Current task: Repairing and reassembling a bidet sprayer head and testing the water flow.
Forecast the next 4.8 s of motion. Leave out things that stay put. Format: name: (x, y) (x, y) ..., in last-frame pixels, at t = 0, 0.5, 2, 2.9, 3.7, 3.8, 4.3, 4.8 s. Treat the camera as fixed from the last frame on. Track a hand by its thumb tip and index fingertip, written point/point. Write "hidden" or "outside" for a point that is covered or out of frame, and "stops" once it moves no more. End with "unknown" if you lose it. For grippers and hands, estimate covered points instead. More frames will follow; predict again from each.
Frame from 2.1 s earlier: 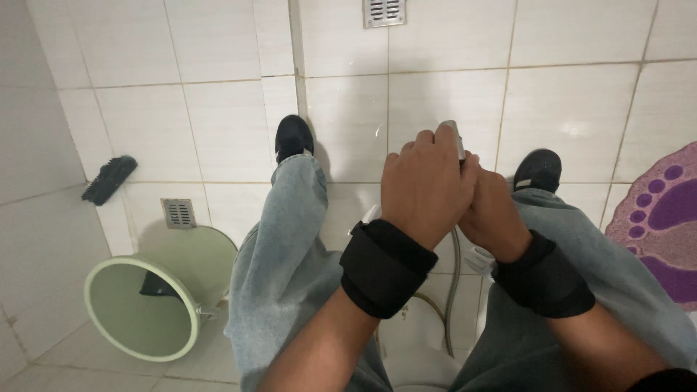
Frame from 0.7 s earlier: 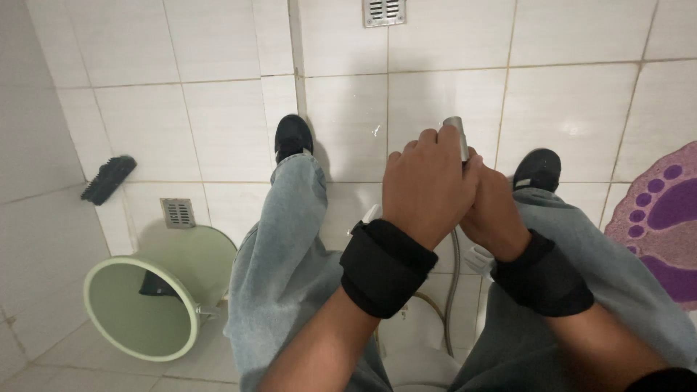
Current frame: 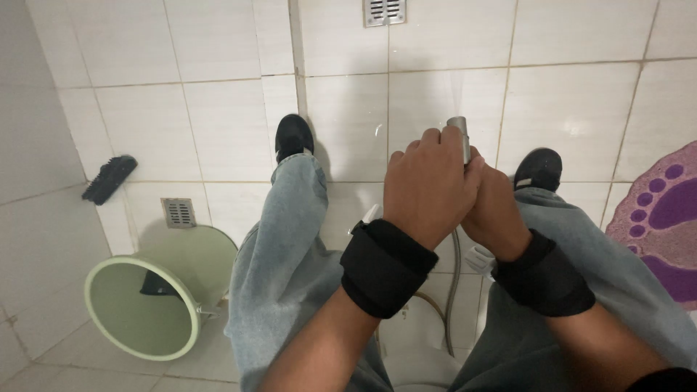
right hand: (443, 183)/(450, 169) (441, 185)/(446, 168) (443, 183)/(449, 181) (447, 179)/(448, 180) (443, 179)/(448, 185) (444, 179)/(450, 187) (445, 182)/(450, 182) (447, 179)/(452, 188)

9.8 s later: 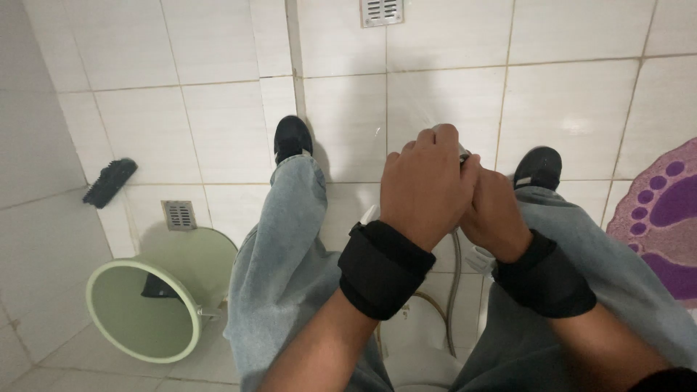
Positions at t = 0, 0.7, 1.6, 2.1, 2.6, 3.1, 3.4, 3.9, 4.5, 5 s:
metal bidet sprayer with hose: (462, 154) (478, 141) (432, 249) (409, 247) (360, 131) (431, 127) (406, 116) (395, 118) (431, 118) (436, 122)
left hand: (476, 159)/(448, 149) (501, 165)/(455, 139) (462, 278)/(411, 214) (436, 253)/(415, 223) (388, 136)/(368, 121) (454, 137)/(429, 132) (426, 117)/(417, 114) (415, 112)/(407, 126) (447, 123)/(429, 121) (455, 137)/(429, 127)
right hand: (441, 182)/(453, 192) (469, 160)/(464, 151) (446, 254)/(424, 222) (432, 254)/(424, 235) (462, 183)/(451, 168) (443, 154)/(439, 140) (437, 152)/(435, 140) (438, 153)/(431, 139) (440, 151)/(440, 143) (442, 162)/(442, 148)

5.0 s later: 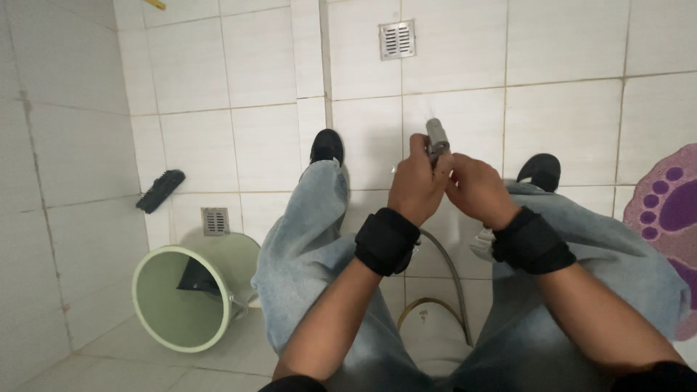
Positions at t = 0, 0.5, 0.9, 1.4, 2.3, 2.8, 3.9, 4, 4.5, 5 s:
metal bidet sprayer with hose: (437, 145) (443, 151) (414, 138) (437, 135) (433, 135) (435, 135) (435, 137) (435, 136) (432, 136) (431, 141)
left hand: (450, 155)/(431, 148) (455, 162)/(437, 153) (431, 137)/(424, 147) (431, 131)/(403, 118) (437, 132)/(417, 115) (440, 132)/(421, 115) (440, 132)/(423, 114) (440, 133)/(422, 113) (442, 137)/(427, 118) (446, 137)/(429, 117)
right hand: (444, 178)/(443, 168) (448, 174)/(456, 168) (437, 171)/(428, 152) (442, 158)/(440, 158) (445, 157)/(445, 153) (448, 155)/(446, 153) (446, 157)/(443, 157) (445, 159)/(443, 156) (441, 167)/(447, 162) (445, 165)/(442, 165)

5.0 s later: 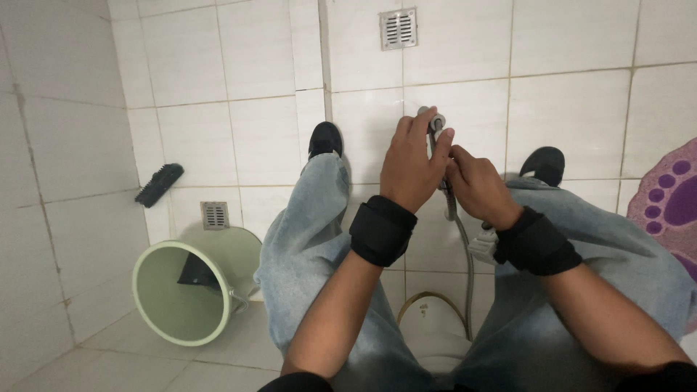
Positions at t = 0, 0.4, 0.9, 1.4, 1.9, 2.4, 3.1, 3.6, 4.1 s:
metal bidet sprayer with hose: (435, 135) (450, 119) (468, 110) (462, 115) (433, 110) (419, 105) (439, 117) (423, 109) (420, 113)
left hand: (450, 131)/(433, 110) (456, 127)/(446, 116) (464, 137)/(448, 120) (463, 143)/(459, 131) (443, 134)/(433, 131) (429, 127)/(420, 124) (438, 147)/(425, 118) (429, 137)/(416, 116) (428, 135)/(413, 116)
right hand: (449, 160)/(446, 160) (463, 142)/(452, 135) (484, 130)/(462, 139) (479, 137)/(473, 138) (484, 136)/(486, 140) (487, 137)/(491, 134) (494, 129)/(494, 130) (493, 128)/(493, 126) (490, 131)/(489, 132)

